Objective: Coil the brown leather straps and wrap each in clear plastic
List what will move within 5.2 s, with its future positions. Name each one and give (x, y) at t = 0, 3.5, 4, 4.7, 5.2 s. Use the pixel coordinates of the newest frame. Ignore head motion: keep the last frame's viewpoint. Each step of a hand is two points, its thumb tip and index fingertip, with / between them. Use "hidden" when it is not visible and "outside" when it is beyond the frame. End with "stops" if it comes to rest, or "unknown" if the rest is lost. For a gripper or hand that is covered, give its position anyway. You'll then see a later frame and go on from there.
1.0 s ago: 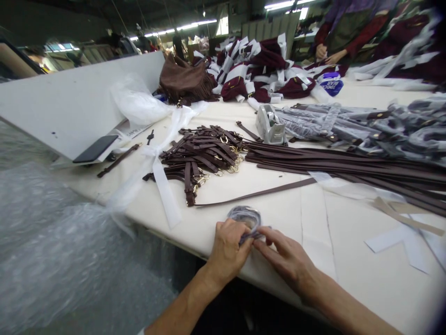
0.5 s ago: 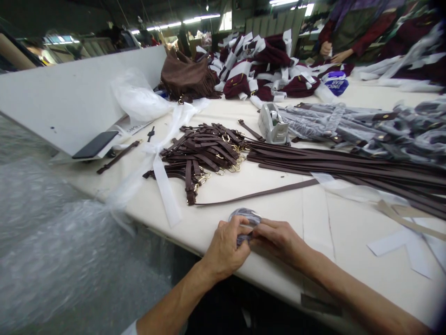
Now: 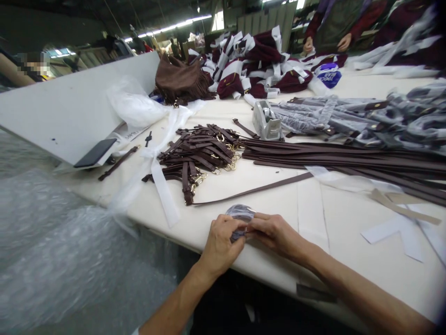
coiled strap in clear plastic: (240, 220) (237, 202) (232, 210) (231, 207) (243, 208)
left hand: (242, 238)/(248, 228) (236, 220)/(243, 214) (237, 226)/(239, 211) (236, 223)/(239, 219) (245, 221)/(241, 213)
right hand: (251, 232)/(249, 237) (264, 152)/(268, 160) (238, 222)/(249, 233) (245, 226)/(251, 223) (252, 226)/(263, 228)

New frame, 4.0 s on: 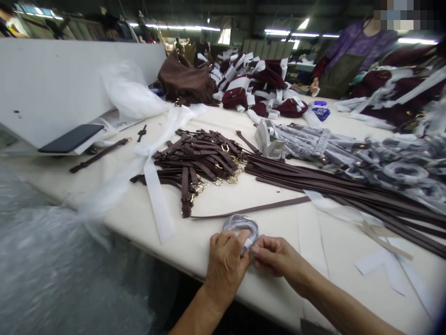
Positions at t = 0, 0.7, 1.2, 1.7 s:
coiled strap in clear plastic: (241, 230) (244, 228) (265, 234) (288, 263)
left hand: (244, 248)/(250, 233) (248, 247)/(252, 243) (266, 250)/(258, 237) (288, 262)/(283, 251)
right hand: (251, 246)/(259, 258) (261, 253)/(265, 248) (278, 258)/(289, 261) (286, 266)/(284, 228)

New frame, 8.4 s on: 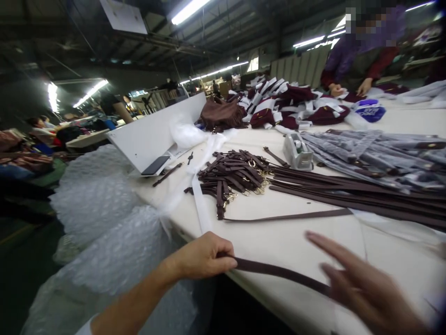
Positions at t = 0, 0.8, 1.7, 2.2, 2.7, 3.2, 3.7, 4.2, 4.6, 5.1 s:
long brown leather strap: hidden hidden (395, 281) (408, 287) (341, 280) (403, 319) (410, 313) outside outside outside
short brown strap with gold buckle: hidden (229, 177) (287, 258) (290, 272) (298, 268) (299, 265) (300, 270) (298, 266) (254, 274) (271, 238)
left hand: (236, 267)/(228, 273) (231, 176)/(235, 171) (296, 231)/(309, 240) (305, 251)/(310, 262) (313, 250)/(319, 256) (311, 253)/(313, 261) (313, 258)/(318, 263) (312, 258)/(315, 262) (322, 255)/(324, 274) (316, 258)/(311, 251)

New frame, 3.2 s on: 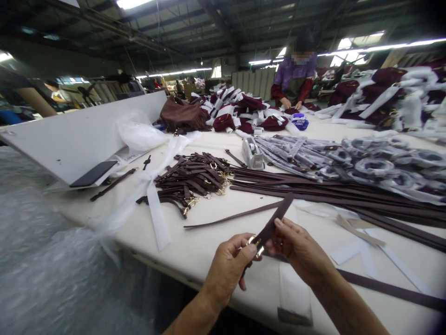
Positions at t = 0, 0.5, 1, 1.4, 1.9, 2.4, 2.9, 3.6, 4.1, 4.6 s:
long brown leather strap: (314, 284) (319, 276) (331, 298) (342, 279) (353, 270) (372, 285) (374, 294) (353, 298) (321, 295) (262, 270)
short brown strap with gold buckle: (247, 261) (249, 265) (248, 261) (208, 282) (227, 239) (226, 222) (234, 206) (232, 216) (234, 224) (204, 218)
left hand: (256, 246)/(259, 253) (258, 250)/(263, 253) (258, 250)/(262, 253) (265, 245)/(268, 262) (262, 249)/(259, 243) (271, 239)/(263, 225) (274, 240)/(268, 231) (271, 248)/(277, 246) (274, 255)/(279, 255) (251, 246)/(254, 242)
right hand: (272, 222)/(269, 232) (278, 218)/(277, 226) (280, 222)/(276, 231) (265, 255)/(256, 246) (297, 219)/(293, 222) (293, 215)/(287, 201) (280, 242)/(287, 255) (265, 233)/(262, 227) (241, 222)/(243, 226) (213, 226)/(225, 239)

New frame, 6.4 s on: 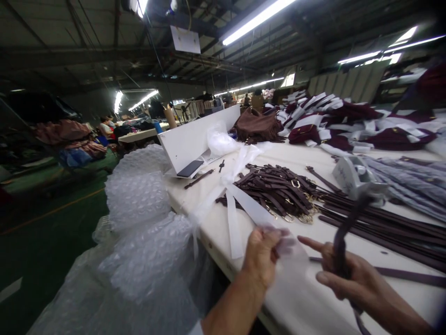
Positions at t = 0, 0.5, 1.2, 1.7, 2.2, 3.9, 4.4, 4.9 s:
long brown leather strap: (357, 312) outside hidden outside hidden hidden hidden hidden
short brown strap with gold buckle: (351, 221) (350, 244) (349, 285) (347, 273) (353, 268) hidden outside outside
clear plastic sleeve: (261, 219) (270, 255) outside outside outside outside outside outside

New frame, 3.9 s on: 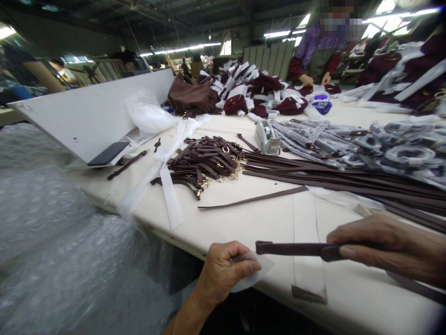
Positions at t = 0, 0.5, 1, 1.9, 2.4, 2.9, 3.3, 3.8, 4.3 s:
short brown strap with gold buckle: hidden (293, 265) (285, 266) (284, 263) (272, 266) (272, 265) (274, 267) (276, 271) (283, 289)
clear plastic sleeve: (251, 272) (213, 285) (210, 280) (215, 277) (208, 274) (207, 286) (209, 294) (213, 295) (214, 291)
left hand: (259, 264)/(254, 268) (266, 273)/(259, 265) (257, 259)/(262, 263) (273, 254)/(279, 255) (277, 275)/(275, 261) (277, 279)/(278, 250) (285, 294)/(282, 258) (287, 284)/(279, 238) outside/(300, 260)

